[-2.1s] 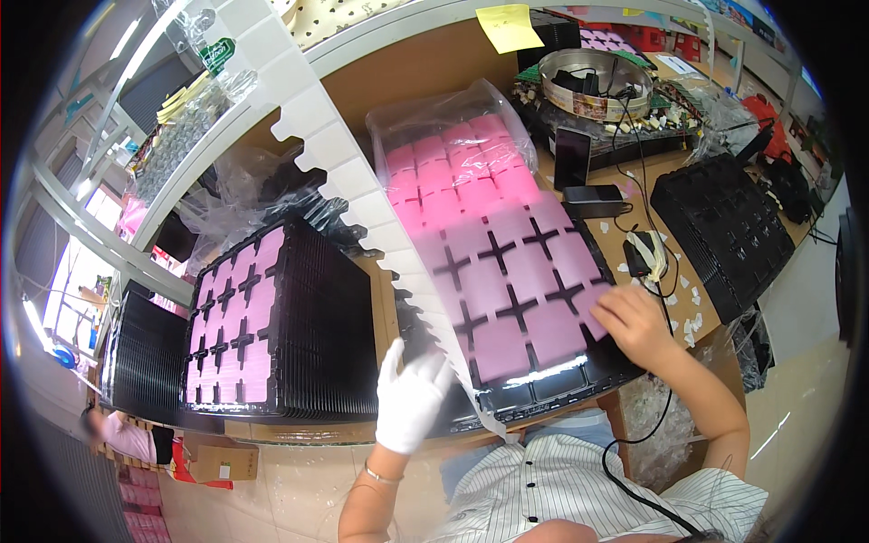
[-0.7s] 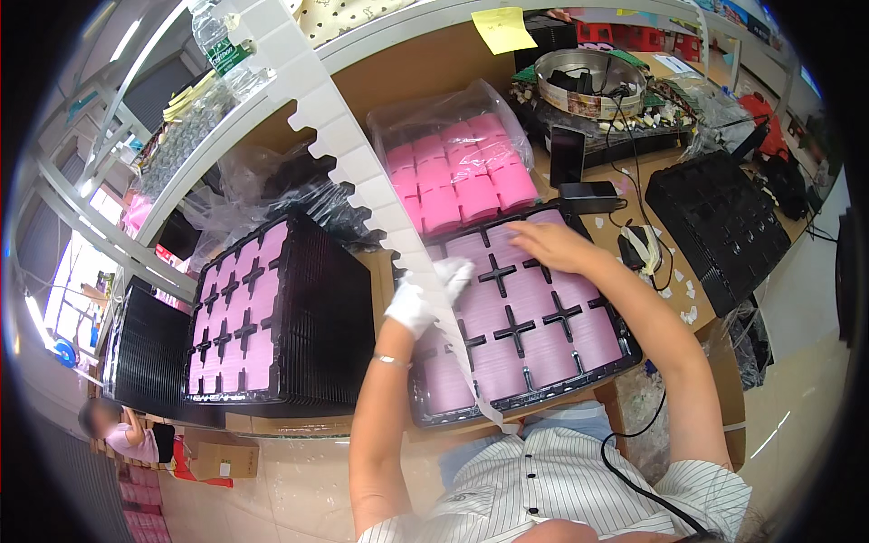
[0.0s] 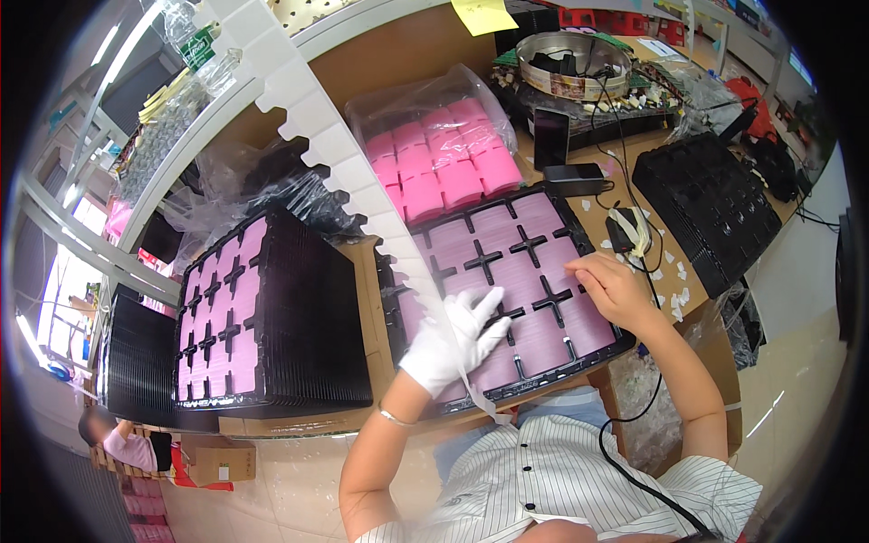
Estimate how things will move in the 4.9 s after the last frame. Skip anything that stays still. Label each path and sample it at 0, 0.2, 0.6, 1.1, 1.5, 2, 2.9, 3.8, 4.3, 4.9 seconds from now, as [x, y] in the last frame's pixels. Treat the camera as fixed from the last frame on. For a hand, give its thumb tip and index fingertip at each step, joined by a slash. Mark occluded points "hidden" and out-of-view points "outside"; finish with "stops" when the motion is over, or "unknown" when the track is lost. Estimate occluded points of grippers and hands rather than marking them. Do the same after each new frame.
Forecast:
pink foam sheet with cross cutouts: [497, 289] [497, 291] [496, 293] [496, 293] [496, 293] [496, 293] [220, 326] [218, 310] stops
black plastic tray: [500, 292] [500, 292] [500, 292] [500, 292] [500, 292] [500, 295] [225, 328] [221, 312] stops
long white notched adhesive strip: [367, 204] [367, 204] [367, 204] [367, 204] [367, 204] [367, 204] [367, 204] [416, 236] [358, 252] [333, 250]
left hand: [503, 323]/[495, 292] [532, 336]/[515, 295] [546, 366]/[524, 318] [527, 403]/[510, 365] [462, 396]/[447, 383] [400, 367]/[393, 356] [162, 367]/[144, 357] [499, 360]/[451, 321] [444, 350]/[436, 342] [402, 326]/[401, 322]
right hand: [575, 274]/[570, 265] [590, 289]/[586, 279] [598, 342]/[593, 327] [497, 357]/[493, 342] [494, 381]/[491, 374] [651, 244]/[614, 241] [691, 272]/[662, 254] [501, 353]/[489, 342] [469, 369]/[468, 364] [424, 261]/[425, 256]

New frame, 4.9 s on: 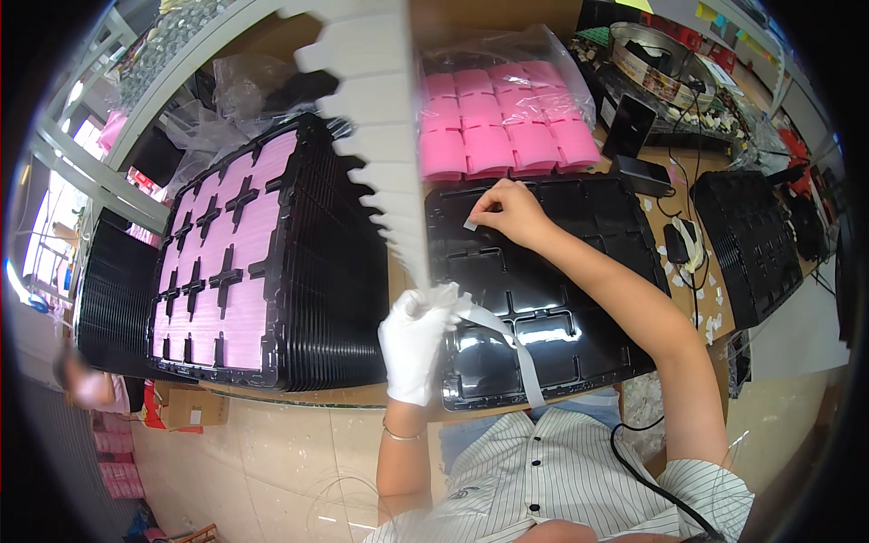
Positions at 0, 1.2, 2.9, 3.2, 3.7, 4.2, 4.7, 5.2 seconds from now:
long white notched adhesive strip: [394, 190] [404, 181] [565, 92] [558, 99] [553, 94] [374, 400] [382, 265] [366, 281]
left hand: [450, 295]/[447, 291] [483, 279]/[479, 279] [601, 178]/[591, 174] [588, 188]/[572, 183] [613, 190]/[602, 197] [529, 388]/[522, 375] [462, 373]/[452, 364] [448, 374]/[436, 363]
right hand: [475, 223]/[477, 217] [514, 282]/[505, 283] [600, 216]/[607, 223] [607, 207]/[615, 212] [621, 214]/[609, 209] [529, 378]/[519, 368] [497, 404]/[498, 397] [491, 352]/[498, 344]

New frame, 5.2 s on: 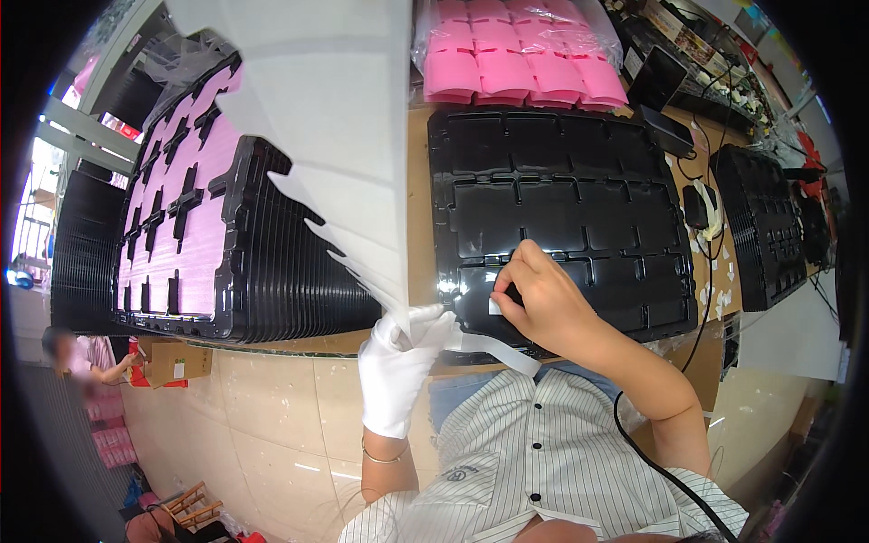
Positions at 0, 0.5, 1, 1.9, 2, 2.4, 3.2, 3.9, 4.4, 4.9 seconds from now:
pink foam sheet with cross cutouts: hidden hidden hidden hidden hidden hidden [544, 51] [530, 58] [559, 118] [571, 221]
long white notched adhesive strip: [360, 197] [373, 195] [586, 173] [529, 234] [530, 238] [504, 238] [580, 37] stops
small white adhesive tab: [496, 305] [494, 326] hidden hidden hidden hidden hidden hidden hidden hidden
left hand: [448, 321]/[435, 308] [446, 324]/[432, 309] [521, 311]/[503, 296] [530, 304]/[519, 298] [531, 306]/[516, 298] [524, 305]/[510, 296] [502, 283]/[499, 268] [574, 157]/[564, 130] [473, 154]/[492, 151] [473, 289]/[449, 255]
right hand: [497, 299]/[506, 290] [504, 326]/[512, 322] [539, 339]/[540, 330] [643, 284]/[653, 281] [642, 283]/[652, 280] [644, 300]/[655, 296] [577, 94]/[577, 75] [545, 63]/[554, 59] [626, 184]/[625, 163] [647, 318]/[649, 297]

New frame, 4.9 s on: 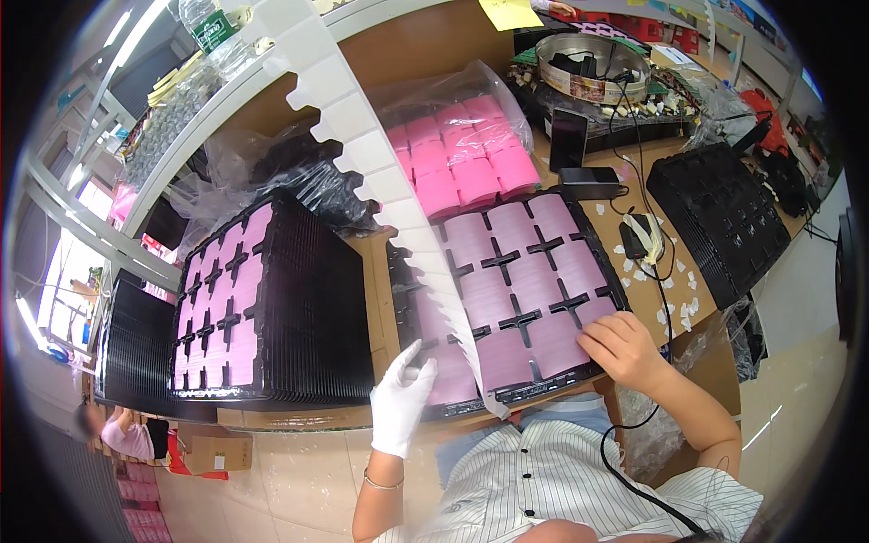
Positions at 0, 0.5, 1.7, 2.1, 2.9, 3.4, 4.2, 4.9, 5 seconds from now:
black plastic tray: [509, 299] [509, 299] [509, 299] [509, 299] [509, 299] [509, 299] [287, 285] [220, 305] [220, 305]
pink foam sheet with cross cutouts: [509, 295] [507, 297] [508, 293] [504, 290] [509, 297] [509, 297] [285, 282] [217, 302] [217, 302]
left hand: [435, 364]/[417, 342] [430, 369]/[411, 349] [513, 325]/[505, 293] [549, 341]/[533, 302] [502, 420]/[499, 390] [420, 382]/[411, 380] [165, 381]/[159, 366] [280, 363]/[256, 307] [285, 360]/[263, 306]
right hand: [593, 356]/[586, 338] [588, 365]/[585, 350] [586, 277]/[582, 261] [591, 332]/[588, 314] [498, 365]/[493, 347] [600, 313]/[583, 309] [687, 282]/[657, 268] [656, 288]/[623, 283] [658, 290]/[623, 287]

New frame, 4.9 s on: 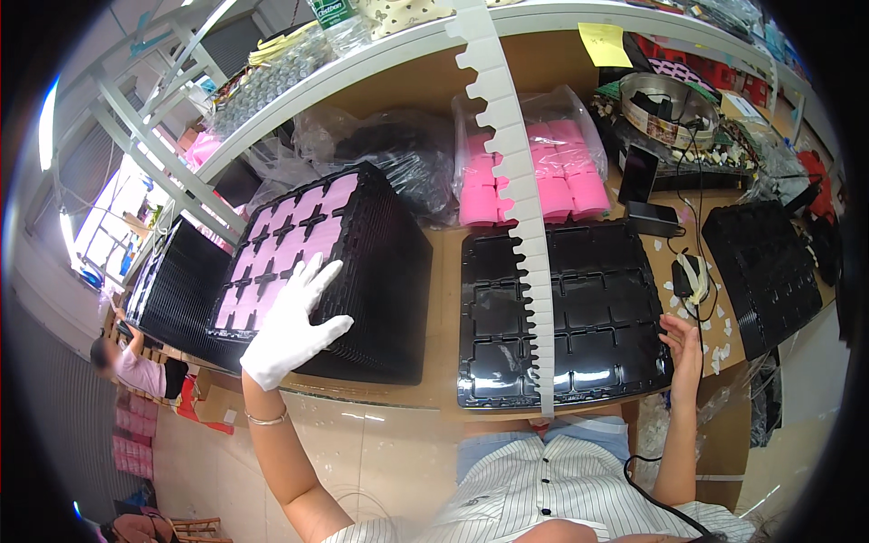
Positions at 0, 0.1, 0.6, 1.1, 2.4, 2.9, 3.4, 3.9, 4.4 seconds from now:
long white notched adhesive strip: [523, 204] [523, 204] [523, 204] [545, 235] [450, 227] [437, 223] [442, 224] [427, 223] [484, 208]
left hand: [348, 319]/[336, 264] [352, 319]/[343, 265] [355, 298]/[343, 261] [528, 381]/[531, 353] [476, 325]/[474, 322] [474, 316]/[472, 315] [477, 318]/[475, 316] [471, 315]/[470, 312] [519, 311]/[516, 315]
right hand: [696, 325]/[668, 316] [697, 328]/[667, 320] [656, 334]/[632, 339] [551, 368]/[535, 369] [505, 264]/[510, 263] [504, 261]/[509, 257] [500, 266]/[509, 262] [521, 266]/[522, 262] [532, 333]/[535, 327]

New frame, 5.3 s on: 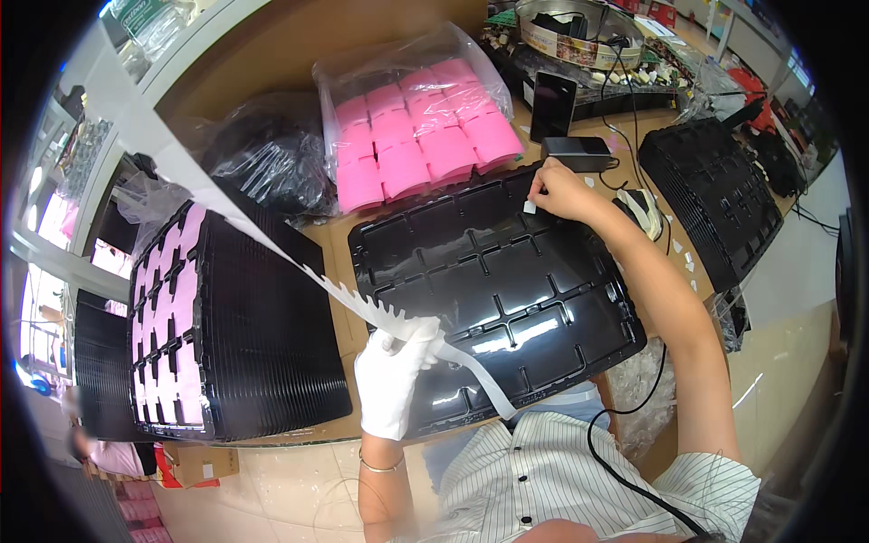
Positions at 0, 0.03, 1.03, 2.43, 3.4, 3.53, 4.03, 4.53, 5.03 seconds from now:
long white notched adhesive strip: [265, 244] [265, 244] [261, 254] [405, 244] [340, 271] [358, 270] [358, 274] [283, 294] [324, 267]
left hand: [429, 326]/[423, 323] [429, 326]/[423, 324] [424, 332]/[419, 327] [411, 373]/[389, 356] [387, 388]/[386, 398] [390, 391]/[389, 400] [392, 391]/[388, 398] [434, 392]/[423, 386] [472, 373]/[465, 370]
right hand: [527, 201]/[536, 197] [527, 201]/[537, 197] [526, 204]/[532, 201] [437, 387]/[438, 383] [445, 376]/[451, 369] [453, 373]/[461, 368] [444, 393]/[448, 391] [464, 399]/[460, 395] [514, 421]/[518, 417]

